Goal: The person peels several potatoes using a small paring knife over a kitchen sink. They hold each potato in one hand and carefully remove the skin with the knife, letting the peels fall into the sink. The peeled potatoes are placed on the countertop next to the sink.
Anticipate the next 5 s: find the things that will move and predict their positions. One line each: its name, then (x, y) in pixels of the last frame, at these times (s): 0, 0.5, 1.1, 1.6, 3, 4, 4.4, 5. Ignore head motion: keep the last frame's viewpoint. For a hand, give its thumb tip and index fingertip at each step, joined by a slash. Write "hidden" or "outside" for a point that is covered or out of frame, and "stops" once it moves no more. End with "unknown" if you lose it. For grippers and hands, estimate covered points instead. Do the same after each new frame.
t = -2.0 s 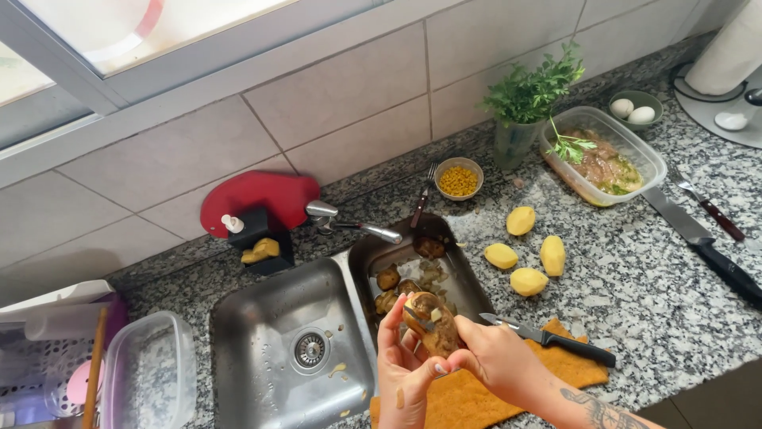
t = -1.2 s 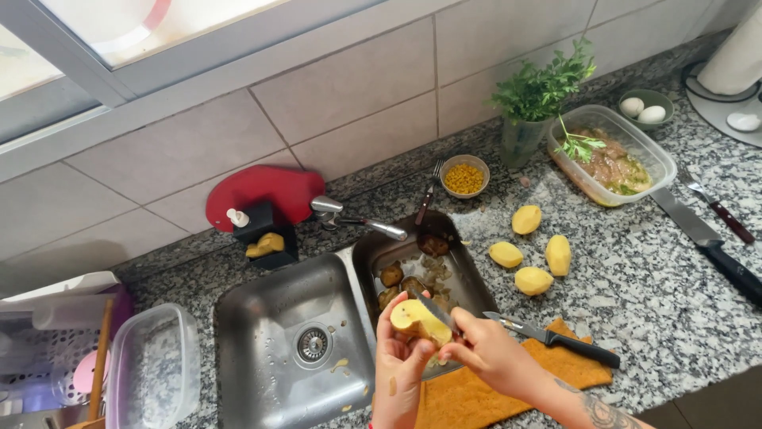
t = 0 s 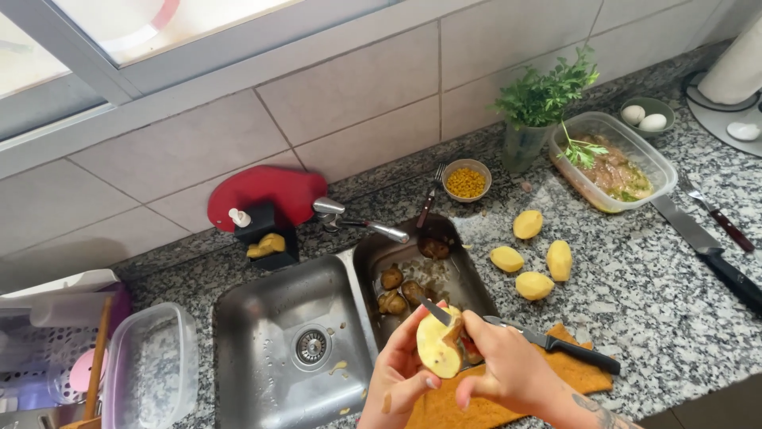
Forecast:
small paring knife: (442, 316) (438, 326) (440, 314) (430, 334) (425, 340) (444, 318) (435, 343) (438, 319)
wedge-shaped potato piece: (441, 342) (440, 338) (438, 341) (439, 331) (436, 326) (438, 344) (434, 335) (427, 339)
left hand: (443, 378)/(428, 308) (445, 369)/(429, 302) (443, 375)/(428, 309) (447, 361)/(429, 300) (448, 354)/(422, 297) (431, 371)/(422, 309) (433, 360)/(413, 308) (420, 351)/(411, 300)
right hand: (456, 384)/(469, 340) (454, 366)/(460, 354) (443, 391)/(474, 337) (450, 366)/(467, 352) (453, 357)/(447, 358) (460, 381)/(472, 344) (458, 362)/(450, 364) (444, 362)/(462, 353)

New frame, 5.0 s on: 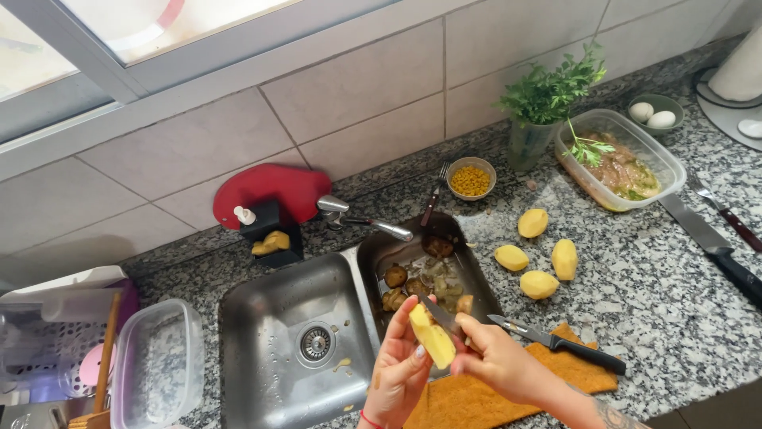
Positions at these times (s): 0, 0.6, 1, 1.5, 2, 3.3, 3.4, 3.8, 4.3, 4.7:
small paring knife: (443, 318) (444, 316) (446, 311) (442, 314) (435, 326) (438, 357) (465, 332) (448, 331) (437, 338) (438, 313)
wedge-shaped potato piece: (432, 337) (446, 346) (451, 352) (453, 350) (450, 337) (442, 335) (443, 331) (439, 350) (447, 341) (435, 347)
left hand: (425, 350)/(416, 299) (446, 377)/(445, 311) (451, 389)/(451, 322) (454, 383)/(454, 316) (456, 374)/(441, 300) (462, 368)/(423, 304) (459, 366)/(422, 300) (438, 364)/(435, 322) (446, 347)/(441, 329) (429, 322)/(439, 336)
right hand: (449, 361)/(467, 352) (445, 392)/(481, 335) (444, 404)/(482, 335) (445, 396)/(476, 338) (447, 373)/(476, 353) (463, 364)/(474, 375) (476, 331)/(486, 367) (445, 381)/(480, 352) (454, 353)/(475, 348) (442, 382)/(466, 339)

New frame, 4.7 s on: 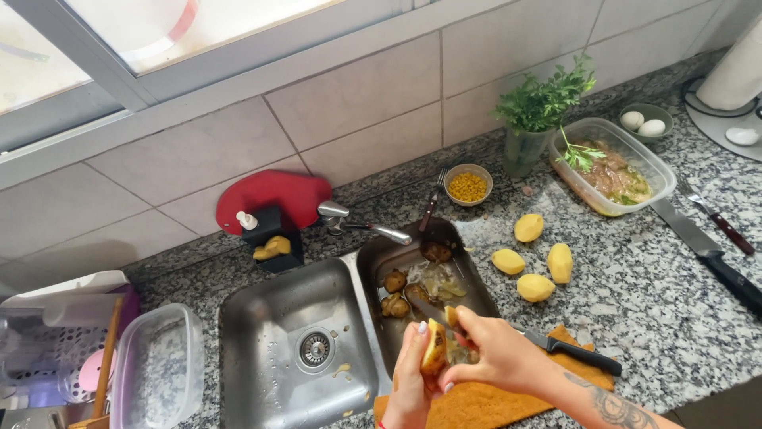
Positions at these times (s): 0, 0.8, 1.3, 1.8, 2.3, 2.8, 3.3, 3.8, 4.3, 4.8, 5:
small paring knife: (436, 315) (424, 331) (424, 322) (422, 341) (427, 299) (425, 319) (426, 323) (417, 340) (411, 350) (419, 321) (410, 325)
wedge-shaped potato piece: (433, 347) (433, 340) (430, 335) (432, 332) (441, 337) (431, 353) (437, 361) (430, 346) (410, 334) (426, 354) (423, 348)
left hand: (427, 323)/(437, 337) (422, 325)/(432, 315) (417, 328)/(420, 313) (418, 328)/(425, 315) (433, 338)/(438, 315) (417, 329)/(434, 342) (428, 334)/(439, 355) (412, 324)/(439, 330) (387, 323)/(416, 310) (413, 325)/(431, 331) (403, 330)/(423, 321)
right hand: (440, 382)/(464, 340) (432, 374)/(460, 341) (438, 361)/(460, 339) (438, 367)/(465, 344) (449, 313)/(455, 340) (433, 392)/(462, 339) (439, 404)/(464, 339) (436, 382)/(461, 341) (427, 356)/(440, 358) (426, 385)/(457, 338) (423, 371)/(454, 336)

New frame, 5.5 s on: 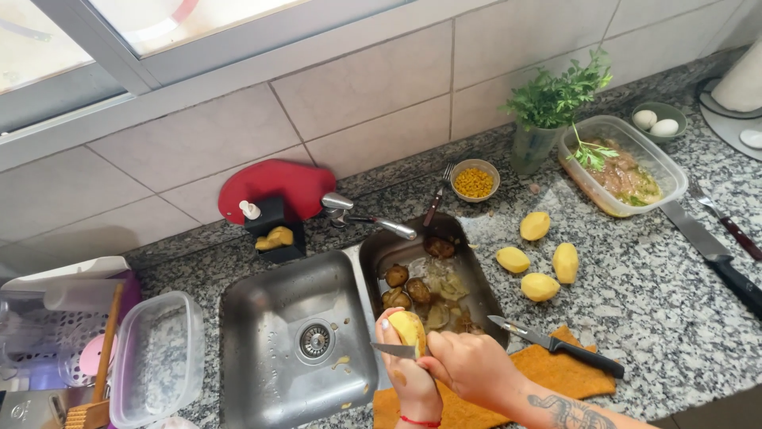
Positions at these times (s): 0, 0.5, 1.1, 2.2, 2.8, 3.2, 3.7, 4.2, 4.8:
small paring knife: (400, 350) (421, 313) (407, 328) (409, 330) (495, 310) (548, 297) (612, 282) (461, 300) (451, 310)
wedge-shaped potato piece: (407, 334) (425, 344) (418, 342) (419, 336) (434, 324) (563, 304) (589, 300) stops
oblong potato: hidden hidden hidden hidden hidden (479, 340) (460, 333) (436, 324) (448, 341)
left hand: (382, 327)/(406, 316) (404, 330)/(406, 311) (405, 327)/(418, 319) (396, 317)/(411, 311) (420, 306)/(418, 326) (439, 327)/(438, 319) (464, 330)/(459, 309) (419, 311)/(445, 319) (428, 316)/(452, 327)
right hand: (421, 363)/(446, 356) (419, 387)/(455, 334) (418, 373)/(447, 343) (417, 362)/(445, 345) (432, 317)/(426, 315) (563, 298)/(563, 296) (598, 293)/(607, 295) (458, 332)/(479, 328) (455, 352)/(482, 337)

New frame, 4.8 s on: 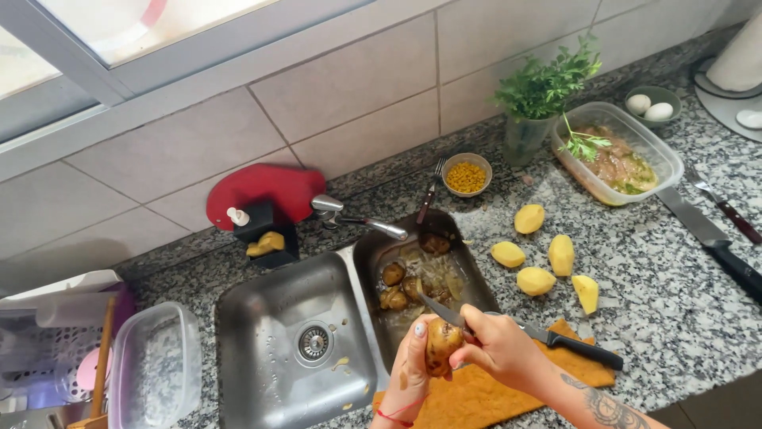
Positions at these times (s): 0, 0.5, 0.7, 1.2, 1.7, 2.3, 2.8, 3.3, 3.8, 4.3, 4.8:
small paring knife: (445, 312) (432, 316) (430, 315) (426, 319) (418, 338) (437, 287) (434, 287) (422, 303) (417, 314) (420, 310) (419, 326)
oblong potato: (442, 346) (443, 337) (438, 340) (435, 334) (431, 332) (423, 316) (429, 321) (431, 333) (425, 327) (404, 321) (429, 361)
left hand: (420, 321)/(446, 330) (415, 319)/(448, 312) (419, 320)/(442, 316) (426, 327)/(437, 305) (408, 310)/(434, 304) (418, 328)/(417, 301) (446, 338)/(416, 319) (409, 309)/(430, 321) (398, 312)/(424, 308) (382, 309)/(406, 292) (426, 333)/(429, 339)
right hand: (450, 356)/(477, 337) (452, 331)/(471, 329) (450, 332)/(464, 332) (428, 384)/(459, 329) (432, 374)/(463, 349) (430, 340)/(470, 318) (446, 329)/(465, 320) (428, 381)/(464, 326) (431, 373)/(460, 340) (430, 331)/(422, 332) (434, 402)/(460, 334)

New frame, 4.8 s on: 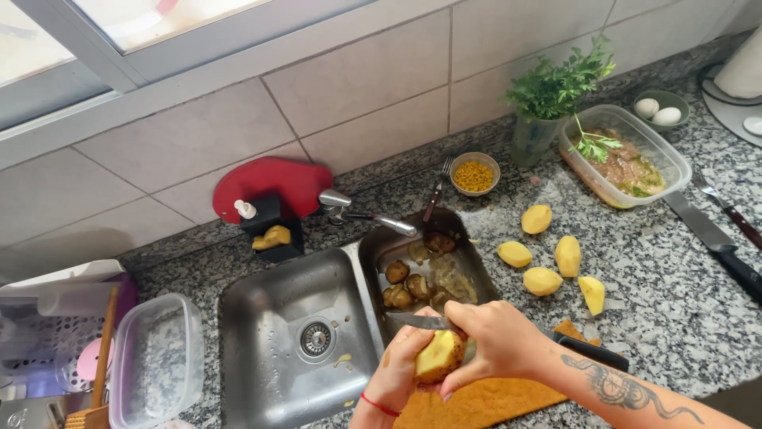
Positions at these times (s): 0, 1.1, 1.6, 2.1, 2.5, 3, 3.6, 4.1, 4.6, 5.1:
small paring knife: (427, 322) (421, 303) (410, 332) (431, 298) (437, 302) (435, 300) (433, 299) (426, 313) (413, 322) hidden
oblong potato: (438, 356) (436, 322) (420, 315) (414, 313) (436, 317) (442, 322) (436, 339) (441, 341) (431, 333) (405, 317)
left hand: (435, 329)/(438, 335) (408, 304)/(447, 287) (388, 306)/(420, 287) (390, 307)/(418, 289) (407, 314)/(434, 297) (426, 316)/(428, 312) (420, 312)/(436, 307) (416, 316)/(440, 308) (403, 307)/(427, 305) (380, 299)/(401, 295)
right hand: (441, 398)/(468, 331) (431, 374)/(459, 304) (429, 353)/(444, 307) (428, 348)/(456, 324) (441, 345)/(450, 303) (454, 306)/(469, 314) (436, 382)/(466, 324) (439, 386)/(463, 328) (432, 370)/(439, 337) (443, 312)/(453, 347)

